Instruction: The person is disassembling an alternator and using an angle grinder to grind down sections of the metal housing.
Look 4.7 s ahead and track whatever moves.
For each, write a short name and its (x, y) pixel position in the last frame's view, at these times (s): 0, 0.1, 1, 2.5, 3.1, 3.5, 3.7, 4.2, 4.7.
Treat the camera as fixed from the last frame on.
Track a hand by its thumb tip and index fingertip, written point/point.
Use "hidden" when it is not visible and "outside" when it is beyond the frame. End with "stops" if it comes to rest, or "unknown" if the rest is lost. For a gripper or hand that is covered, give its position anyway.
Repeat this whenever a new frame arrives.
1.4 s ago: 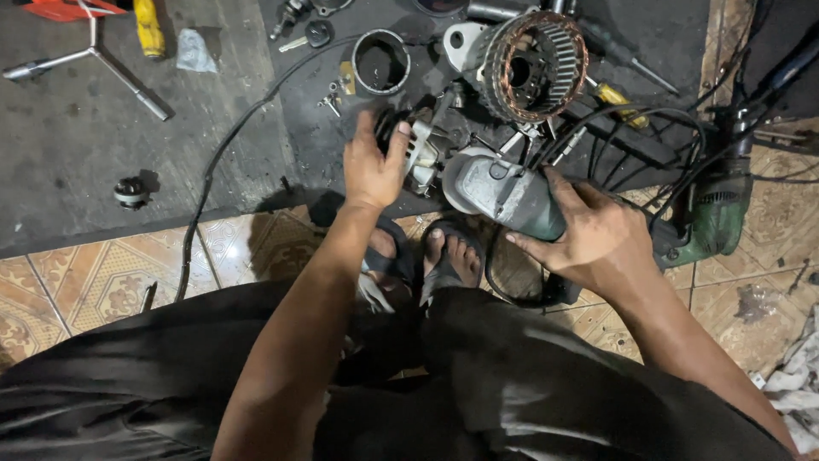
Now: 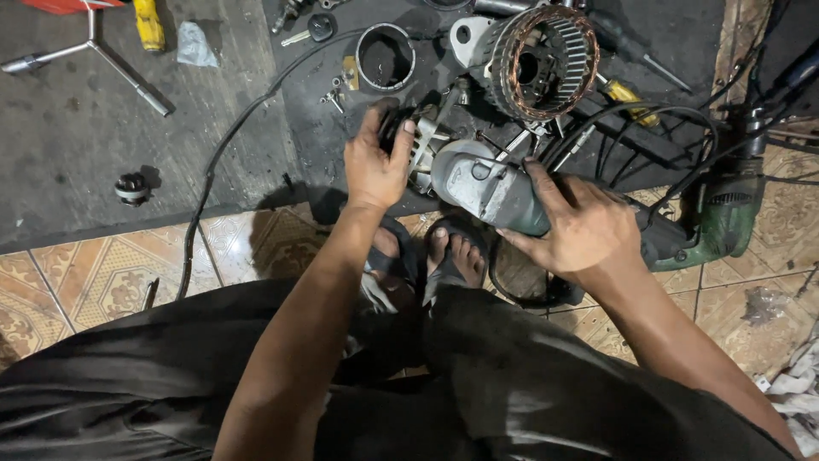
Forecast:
green and silver angle grinder: (508, 196) (508, 196) (501, 181) (518, 179) (537, 196) (530, 194) (518, 192) (503, 181) (501, 178)
left hand: (406, 128)/(395, 110) (406, 128)/(395, 109) (408, 128)/(402, 127) (413, 130)/(401, 113) (406, 128)/(401, 117) (405, 127)/(395, 107) (409, 129)/(396, 107) (419, 133)/(402, 108) (421, 134)/(407, 111)
right hand: (506, 229)/(537, 157) (507, 228)/(536, 158) (504, 219)/(536, 136) (516, 217)/(553, 136) (539, 237)/(576, 167) (529, 233)/(564, 162) (520, 226)/(555, 154) (510, 220)/(537, 134) (508, 219)/(533, 133)

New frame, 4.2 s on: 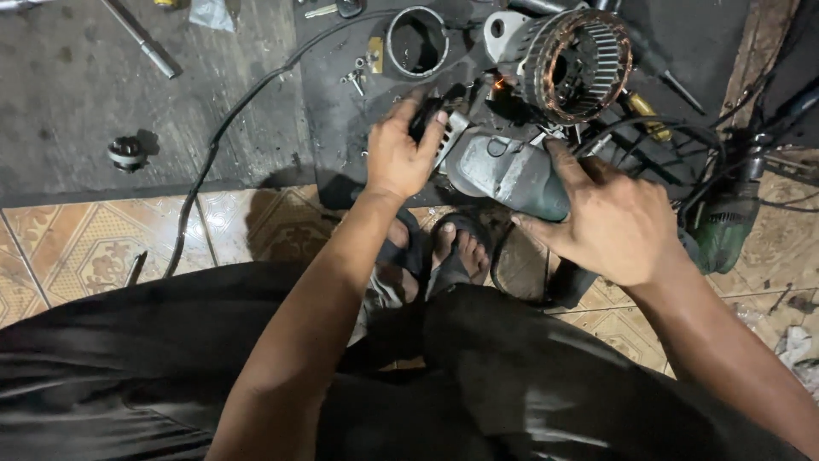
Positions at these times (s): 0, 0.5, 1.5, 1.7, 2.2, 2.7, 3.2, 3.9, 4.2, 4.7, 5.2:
green and silver angle grinder: (526, 178) (523, 175) (524, 172) (523, 175) (523, 181) (518, 181) (559, 181) (532, 181) (518, 170) (524, 175) (516, 178)
right hand: (529, 218)/(565, 132) (527, 217)/(561, 131) (527, 217)/(562, 133) (524, 217)/(560, 134) (524, 218)/(558, 133) (521, 222)/(555, 135) (554, 224)/(603, 154) (532, 219)/(575, 137) (523, 207)/(560, 124) (526, 218)/(560, 126) (521, 216)/(555, 129)

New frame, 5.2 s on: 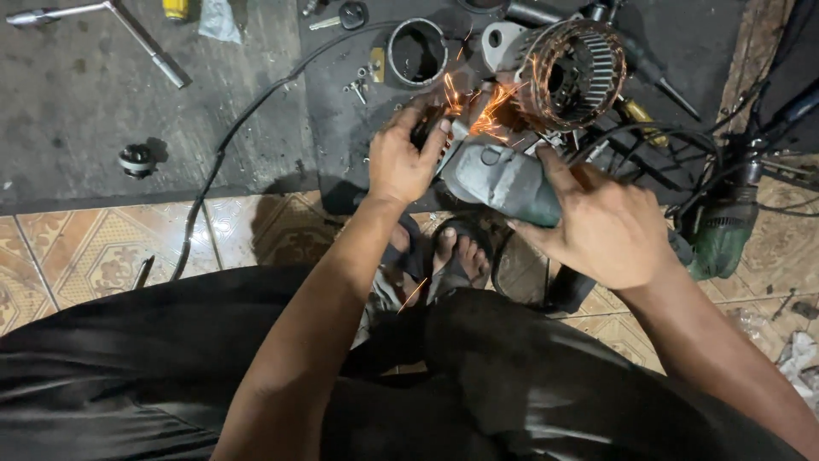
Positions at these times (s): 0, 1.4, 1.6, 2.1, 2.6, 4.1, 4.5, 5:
green and silver angle grinder: (517, 186) (562, 198) (550, 189) (522, 173) (526, 175) (520, 177) (529, 181) (523, 171)
left hand: (442, 128)/(425, 105) (431, 121)/(424, 98) (435, 121)/(427, 121) (441, 126)/(427, 98) (442, 127)/(423, 97) (440, 125)/(426, 99) (437, 122)/(421, 107) (437, 123)/(423, 100)
right hand: (523, 223)/(556, 138) (563, 238)/(602, 176) (544, 228)/(588, 152) (528, 216)/(562, 129) (531, 217)/(562, 129) (525, 211)/(558, 131) (538, 222)/(573, 136) (529, 208)/(565, 131)

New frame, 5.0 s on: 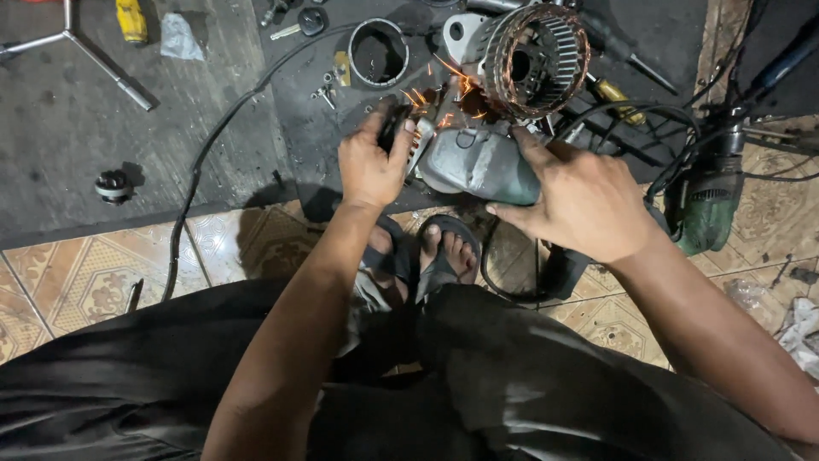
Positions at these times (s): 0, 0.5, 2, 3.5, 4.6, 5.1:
green and silver angle grinder: (494, 168) (497, 174) (494, 176) (493, 173) (556, 207) (543, 209)
right hand: (503, 205)/(531, 124) (510, 213)/(534, 126) (507, 217)/(526, 128) (504, 213)/(523, 125) (550, 250)/(578, 184) (535, 253)/(561, 185)

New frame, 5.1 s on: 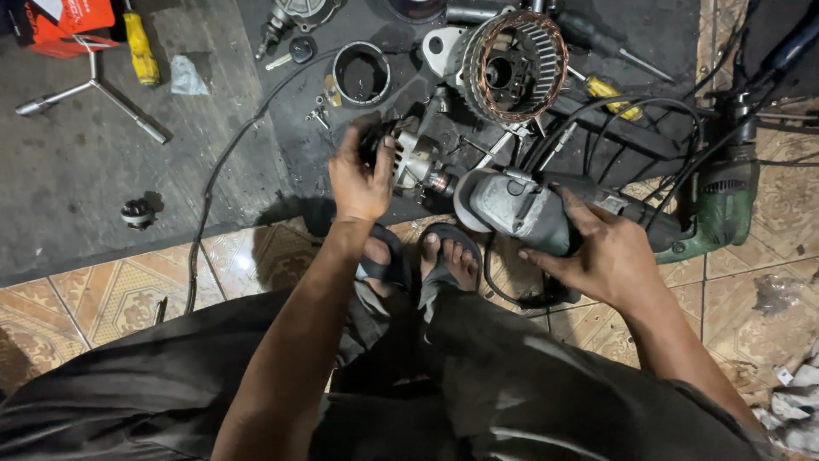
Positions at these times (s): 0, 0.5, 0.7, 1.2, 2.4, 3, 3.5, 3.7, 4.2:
green and silver angle grinder: (539, 215) (526, 212) (508, 200) (475, 179) (473, 173) (480, 179) (561, 208) (556, 210) (535, 208)
right hand: (532, 260)/(555, 191) (523, 255)/(543, 184) (509, 240)/(532, 169) (492, 228)/(502, 148) (481, 218)/(499, 145) (486, 230)/(503, 150) (563, 250)/(598, 173) (561, 251)/(590, 178) (533, 255)/(553, 181)

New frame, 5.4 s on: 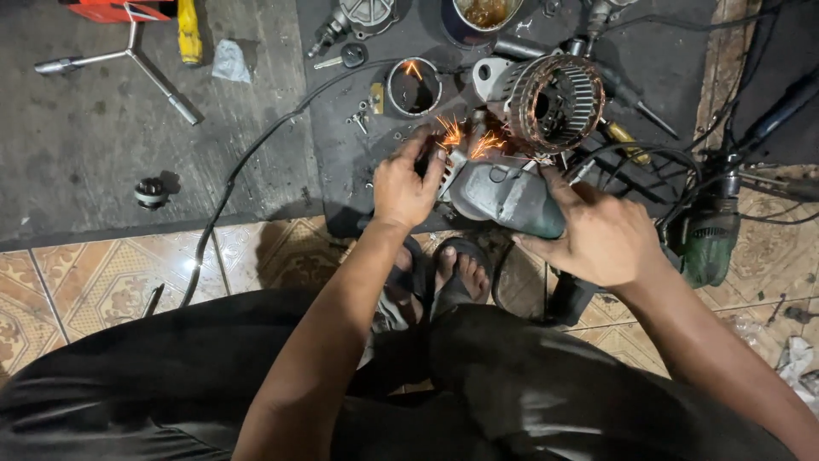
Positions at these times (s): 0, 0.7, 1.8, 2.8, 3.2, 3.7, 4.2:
green and silver angle grinder: (522, 201) (521, 208) (521, 203) (523, 204) (534, 208) (568, 227) (558, 229)
right hand: (525, 243)/(549, 170) (525, 252)/(542, 179) (529, 249)/(550, 176) (529, 249)/(550, 177) (539, 259)/(558, 185) (564, 271)/(586, 209) (557, 273)/(578, 207)

